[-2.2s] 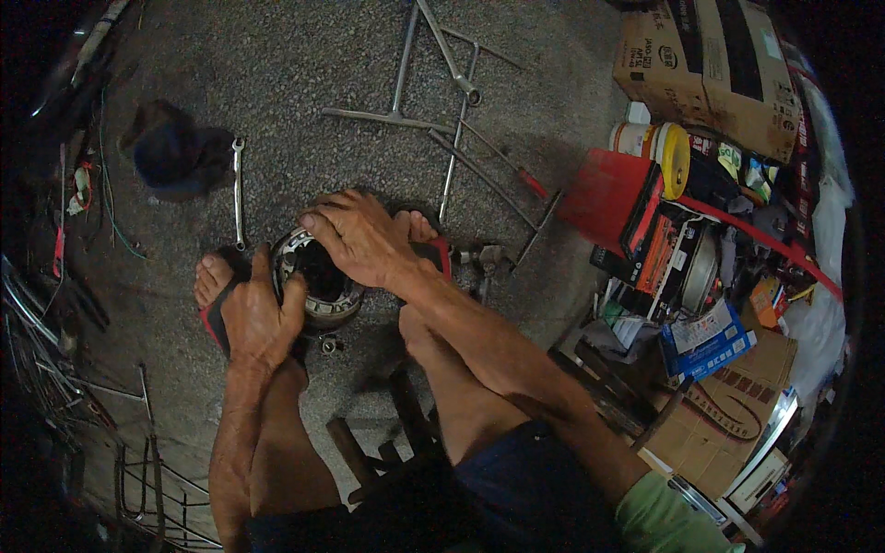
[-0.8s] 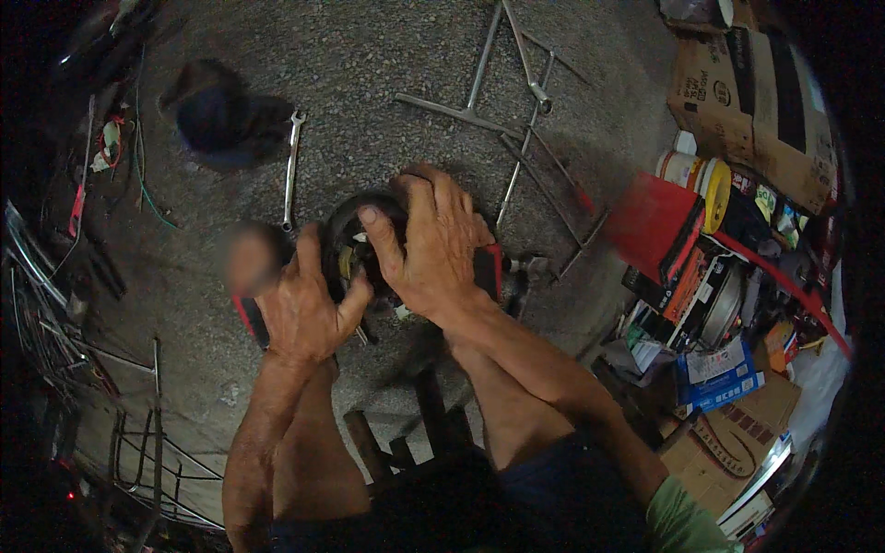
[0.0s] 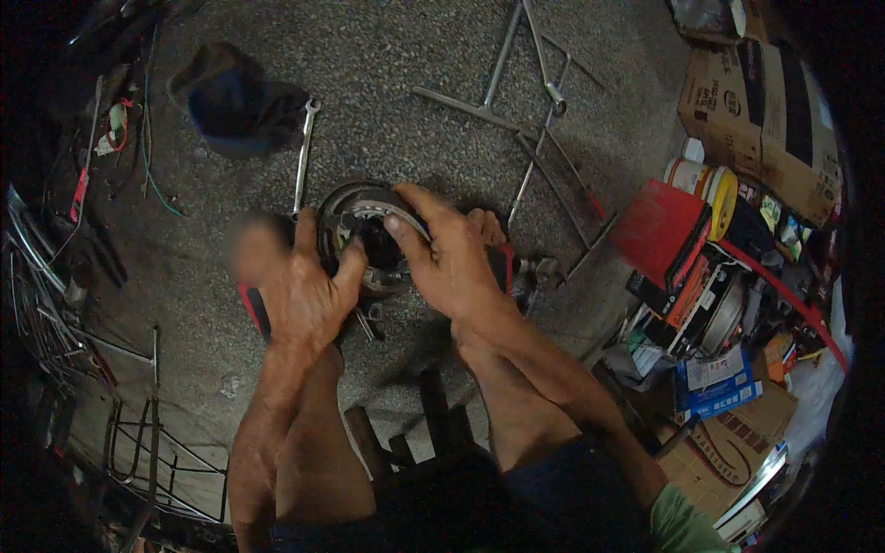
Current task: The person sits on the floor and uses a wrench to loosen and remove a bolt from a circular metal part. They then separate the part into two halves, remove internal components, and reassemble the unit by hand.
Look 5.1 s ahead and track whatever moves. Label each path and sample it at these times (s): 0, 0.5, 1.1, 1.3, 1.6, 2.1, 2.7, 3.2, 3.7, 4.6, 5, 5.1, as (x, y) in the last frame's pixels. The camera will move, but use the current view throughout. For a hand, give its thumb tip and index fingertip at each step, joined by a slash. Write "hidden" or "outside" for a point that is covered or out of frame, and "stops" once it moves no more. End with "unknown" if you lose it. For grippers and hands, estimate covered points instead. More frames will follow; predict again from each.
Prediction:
round metal drum brake assembly: (371, 239) (370, 250) (371, 248) (366, 250) (364, 246) (363, 240) (370, 238) (368, 243) (365, 241) (386, 257) (340, 211) (327, 200)
left hand: (348, 247)/(307, 213) (326, 230)/(304, 236) (330, 238)/(299, 228) (337, 250)/(296, 219) (336, 253)/(298, 213) (334, 250)/(300, 210) (345, 244)/(302, 209) (337, 229)/(301, 220) (339, 230)/(305, 218) (370, 284)/(329, 226) (291, 223)/(280, 212) (265, 216)/(274, 209)
right hand: (390, 225)/(403, 189) (347, 204)/(366, 172) (356, 182)/(366, 179) (367, 189)/(376, 190) (380, 194)/(380, 192) (371, 199)/(390, 193) (359, 199)/(394, 198) (343, 194)/(380, 185) (350, 180)/(372, 176) (406, 192)/(417, 192) (404, 229)/(430, 221) (393, 236)/(416, 219)

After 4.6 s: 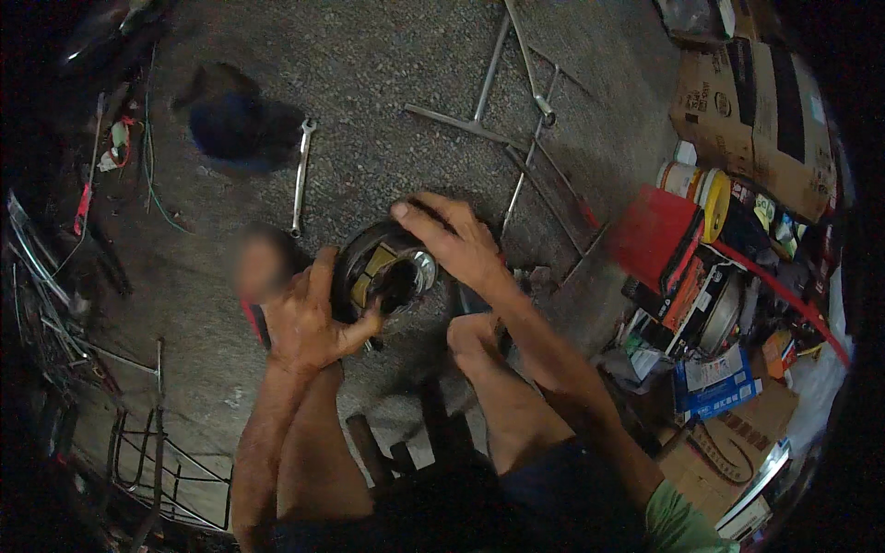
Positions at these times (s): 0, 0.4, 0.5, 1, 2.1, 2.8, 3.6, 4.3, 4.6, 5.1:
round metal drum brake assembly: (383, 270) (338, 225) (325, 214) (370, 224) (379, 240) (384, 253) (365, 209) (366, 215) (400, 207) (415, 176)
left hand: (368, 296)/(328, 241) (291, 238)/(280, 226) (266, 231)/(274, 223) (297, 263)/(313, 243) (384, 306)/(322, 211) (386, 298)/(342, 207) (340, 271)/(354, 262) (389, 286)/(364, 243) (378, 264)/(341, 238) (406, 212)/(382, 206)
right hand: (401, 207)/(413, 206) (400, 243)/(426, 233) (389, 250)/(412, 232) (380, 290)/(439, 202) (383, 293)/(438, 227) (383, 309)/(438, 238) (372, 232)/(387, 232) (407, 259)/(418, 229) (455, 238)/(438, 241) (475, 216)/(429, 246)

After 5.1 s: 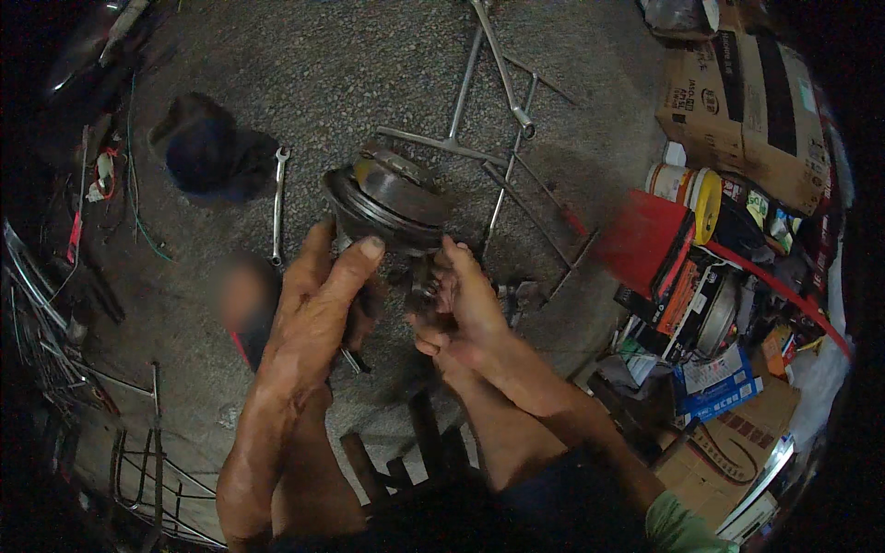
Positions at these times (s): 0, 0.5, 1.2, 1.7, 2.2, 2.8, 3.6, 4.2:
round metal drum brake assembly: (387, 202) (373, 231) (404, 264) (405, 262) (348, 236) (310, 229) (305, 239) (325, 238)
left hand: (373, 243)/(355, 234) (336, 292)/(315, 260) (358, 329)/(354, 284) (360, 327)/(360, 282) (306, 306)/(320, 282) (284, 299)/(311, 294) (291, 309)/(328, 302) (320, 305)/(334, 310)
right hand: (452, 237)/(408, 269) (416, 281)/(429, 273) (400, 318)/(427, 213) (403, 313)/(423, 207) (424, 266)/(427, 260) (353, 279)/(354, 307) (340, 305)/(356, 303) (352, 294)/(363, 287)

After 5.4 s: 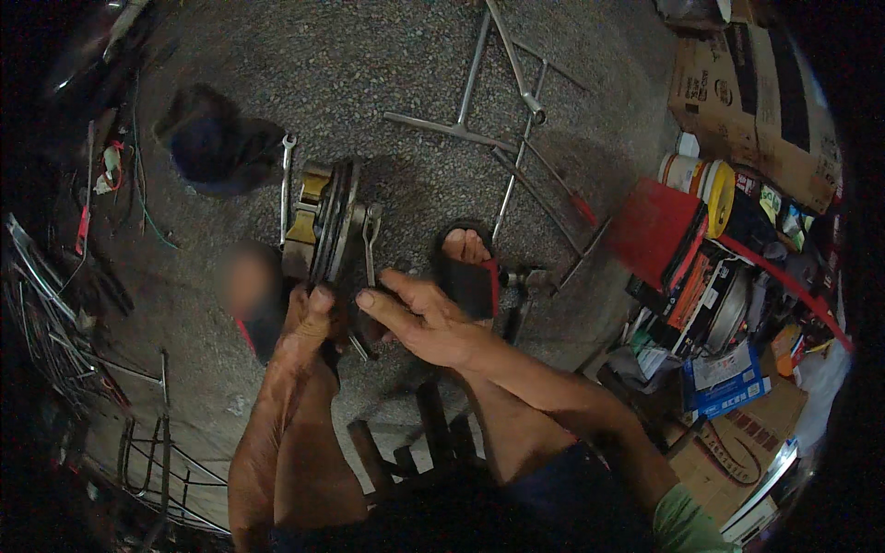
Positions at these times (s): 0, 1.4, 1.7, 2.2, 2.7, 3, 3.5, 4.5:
round metal drum brake assembly: (326, 224) (329, 220) (326, 221) (321, 220) (380, 225) (377, 222) (387, 248) (404, 251)
left hand: (315, 291)/(324, 283) (321, 284)/(326, 277) (325, 286)/(333, 283) (329, 285)/(341, 295) (352, 276)/(354, 272) (342, 268)/(341, 260) (364, 317)/(357, 297) (381, 314)/(367, 296)
right hand: (362, 298)/(371, 292) (365, 298)/(373, 292) (365, 285)/(376, 284) (356, 291)/(367, 278) (424, 292)/(418, 288) (401, 310)/(409, 299) (381, 296)/(414, 259) (401, 308)/(401, 267)

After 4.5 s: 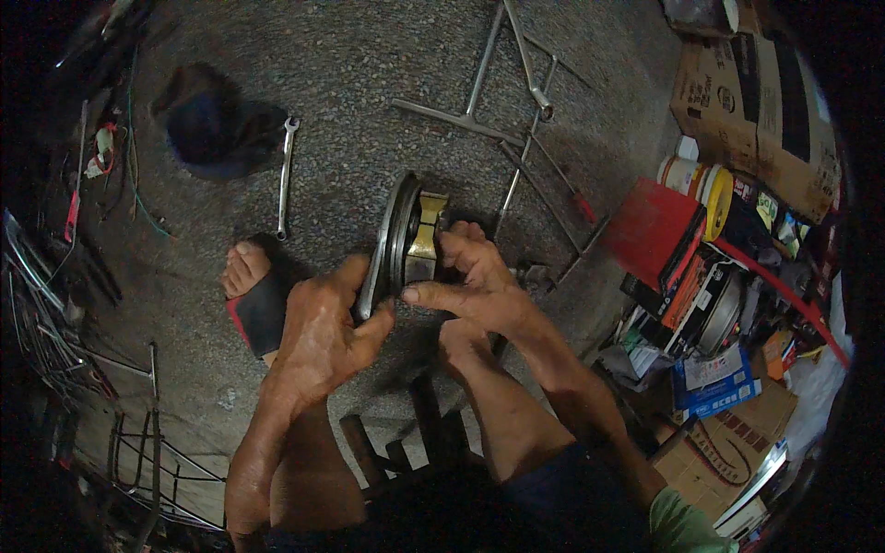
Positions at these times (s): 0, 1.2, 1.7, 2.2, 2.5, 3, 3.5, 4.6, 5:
round metal drum brake assembly: (409, 242) (332, 276) (289, 297) (267, 299) (260, 289) (268, 292) (288, 286) (383, 208) (383, 208)
left hand: (384, 307)/(370, 287) (255, 243)/(291, 231) (229, 275)/(258, 253) (243, 293)/(271, 268) (251, 278)/(279, 251) (240, 284)/(266, 254) (257, 280)/(292, 269) (263, 256)/(314, 259) (147, 384)/(156, 374)
right hand: (406, 301)/(405, 259) (423, 302)/(425, 269) (376, 393)/(383, 384) (349, 383)/(365, 374) (330, 354)/(338, 333) (351, 375)/(365, 378) (373, 351)/(373, 367) (472, 277)/(486, 257) (593, 334)/(604, 319)

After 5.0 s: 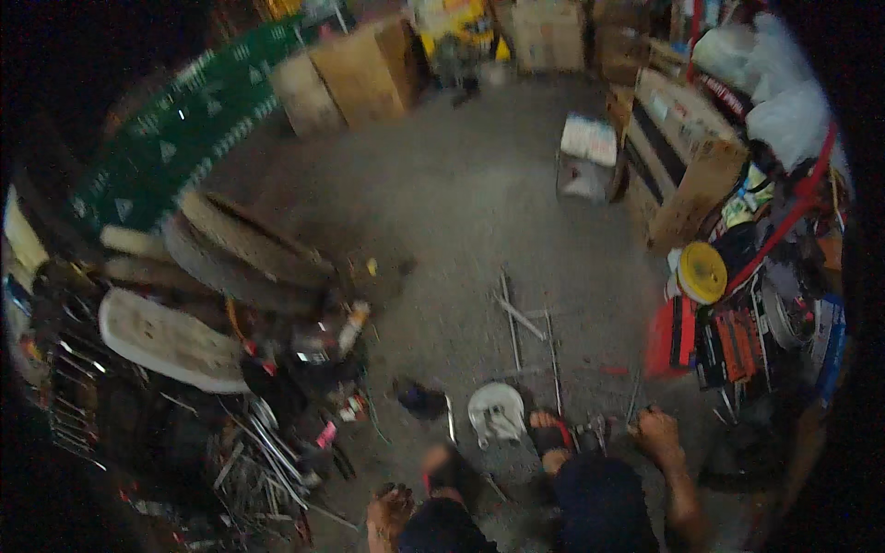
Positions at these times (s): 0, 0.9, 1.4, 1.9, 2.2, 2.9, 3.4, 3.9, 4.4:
left hand: (380, 485)/(386, 484) (723, 542)/(764, 497) (521, 517)/(518, 496) (479, 521)/(471, 501) (498, 532)/(493, 511) (629, 517)/(638, 492) (623, 508)/(634, 483) (602, 499)/(627, 472) (452, 429)/(437, 396)
right hand: (629, 429)/(640, 418) (568, 442)/(580, 415) (612, 425)/(627, 397) (607, 434)/(624, 416) (595, 448)/(610, 424) (613, 438)/(628, 413) (599, 445)/(612, 425) (595, 449)/(606, 427) (553, 432)/(559, 423)

